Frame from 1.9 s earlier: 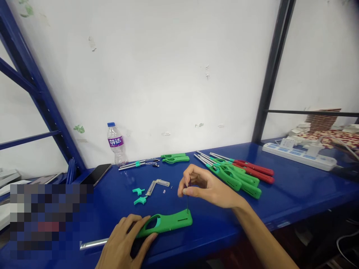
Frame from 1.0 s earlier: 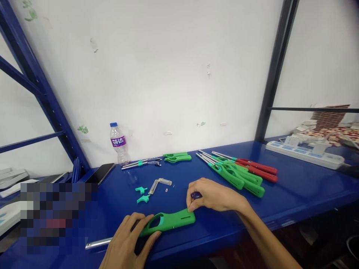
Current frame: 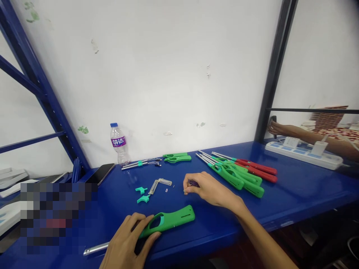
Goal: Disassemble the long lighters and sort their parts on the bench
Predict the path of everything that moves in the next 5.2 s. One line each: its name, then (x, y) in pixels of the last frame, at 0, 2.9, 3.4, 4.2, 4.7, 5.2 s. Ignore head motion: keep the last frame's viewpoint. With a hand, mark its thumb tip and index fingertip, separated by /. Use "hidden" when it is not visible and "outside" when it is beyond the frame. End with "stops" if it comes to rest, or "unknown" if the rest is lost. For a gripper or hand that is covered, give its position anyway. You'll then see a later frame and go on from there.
green lighter casing half: (171, 220) (177, 225) (188, 239) (173, 224) (169, 224) (166, 227)
green lighter casing cover: hidden hidden hidden (178, 217) (170, 220) (164, 223)
metal nozzle tube with wires: (103, 247) hidden hidden (104, 259) (106, 247) (106, 241)
teal lighter trigger: (162, 220) (167, 245) (173, 233) (178, 224) (172, 222) (171, 223)
small dark screwdriver: (193, 184) (204, 198) (213, 202) (204, 197) (202, 195) (196, 196)
right hand: (186, 189)/(186, 192) (178, 183)/(178, 201) (198, 194)/(178, 209) (176, 244)/(173, 220) (160, 248)/(174, 219) (156, 235)/(172, 223)

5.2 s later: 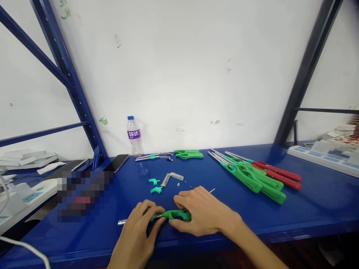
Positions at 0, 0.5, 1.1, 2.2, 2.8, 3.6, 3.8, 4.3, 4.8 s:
green lighter casing half: (179, 218) (192, 218) (190, 217) (196, 211) (198, 210) (201, 210) (198, 209) stops
green lighter casing cover: (178, 214) (189, 190) (203, 185) (233, 187) stops
metal nozzle tube with wires: (125, 222) (152, 217) (152, 218) (128, 226) (131, 222) (135, 219) stops
clear fuel tank: hidden hidden (205, 212) (196, 206) (195, 206) (194, 204) (195, 202) (194, 197) (191, 193)
small dark screwdriver: (210, 192) (198, 191) (216, 183) (209, 194) (209, 196) (209, 196) (209, 197) (205, 198) (203, 192)
left hand: (163, 215)/(166, 214) (164, 214)/(165, 216) (162, 216)/(166, 213) (172, 206)/(178, 209) (165, 203)/(173, 209) (181, 201)/(188, 207) (181, 200)/(187, 207) (183, 197)/(186, 201) (179, 194)/(185, 198)
right hand: (171, 224)/(185, 215) (182, 192)/(194, 196) (203, 187)/(205, 187) (202, 210)/(199, 205) (202, 208)/(199, 206) (202, 204)/(198, 206) (203, 200)/(199, 206) (191, 199)/(193, 200) (188, 192)/(189, 196)

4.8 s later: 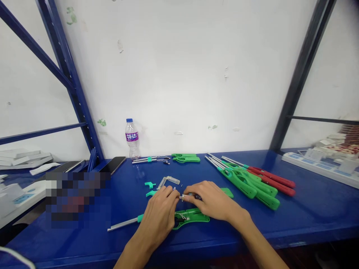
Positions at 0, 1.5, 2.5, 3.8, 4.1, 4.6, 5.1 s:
green lighter casing half: (191, 217) (191, 217) (191, 217) (191, 217) (191, 217) (182, 214) (180, 213)
metal nozzle tube with wires: (129, 223) (129, 223) (129, 223) (129, 223) (129, 223) (151, 213) (151, 201)
left hand: (174, 198)/(180, 202) (177, 197)/(182, 203) (178, 193)/(181, 195) (173, 194)/(180, 194) (166, 193)/(173, 193) (146, 219)/(155, 215) (148, 202)/(154, 203)
right hand: (183, 196)/(184, 200) (184, 192)/(182, 193) (184, 191)/(181, 195) (183, 191)/(182, 191) (184, 196)/(182, 193) (186, 217)/(187, 206) (188, 220)/(187, 207)

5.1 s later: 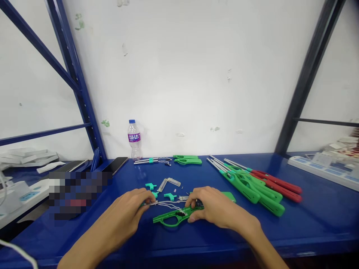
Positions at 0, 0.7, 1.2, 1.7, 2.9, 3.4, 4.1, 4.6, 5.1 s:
green lighter casing half: (178, 217) (181, 215) (181, 216) (180, 217) (207, 198) (210, 201) (211, 205) (208, 201) (208, 203)
metal nozzle tube with wires: (150, 203) (155, 179) (154, 161) (154, 164) (158, 166) stops
left hand: (148, 203)/(155, 205) (147, 187)/(155, 178) (157, 165)/(156, 161) (156, 169)/(156, 163) (159, 169)/(157, 165) stops
right hand: (188, 224)/(187, 210) (190, 225)/(188, 209) (190, 226)/(189, 210) (189, 226)/(187, 209) (212, 204)/(210, 194) (215, 207)/(212, 195) (216, 210)/(215, 199) (213, 205)/(213, 196) (213, 204)/(212, 197)

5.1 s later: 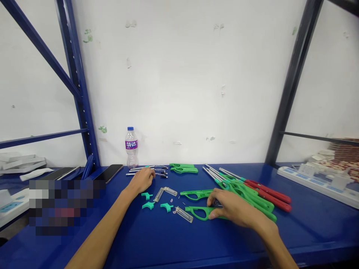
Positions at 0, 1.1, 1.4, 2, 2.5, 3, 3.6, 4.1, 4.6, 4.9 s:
green lighter casing half: (205, 213) (202, 200) (201, 192) (208, 179) (205, 182) (202, 191) (204, 190) (202, 192) (202, 194) (200, 195)
right hand: (210, 215)/(209, 207) (204, 207)/(206, 200) (205, 198)/(209, 197) (208, 184)/(209, 177) (206, 190)/(202, 178) (203, 200)/(200, 188) (204, 196)/(202, 187) (204, 198)/(200, 189) (202, 200)/(200, 192) (204, 200)/(201, 193)

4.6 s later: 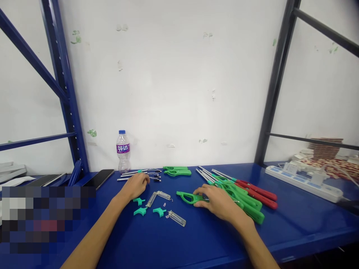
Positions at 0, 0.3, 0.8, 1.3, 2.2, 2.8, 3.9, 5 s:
green lighter casing half: (193, 198) (191, 199) (180, 182) (186, 180) stops
green lighter casing cover: (193, 200) (191, 202) (180, 184) (186, 181) stops
green long lighter: (222, 190) (222, 190) (222, 190) (222, 190) (223, 198) (223, 192) (190, 190) (209, 201)
left hand: (151, 183)/(149, 181) (151, 183)/(149, 180) (151, 182)/(149, 181) (161, 186)/(158, 183) (156, 183)/(153, 183) (157, 182)/(154, 182) (167, 179)/(169, 182) (167, 176)/(172, 167)
right hand: (195, 203)/(194, 195) (197, 204)/(194, 196) (187, 187)/(185, 179) (203, 173)/(208, 174) (202, 180)/(204, 176) (196, 166)/(197, 168) (193, 161)/(196, 165) (189, 167)/(189, 172)

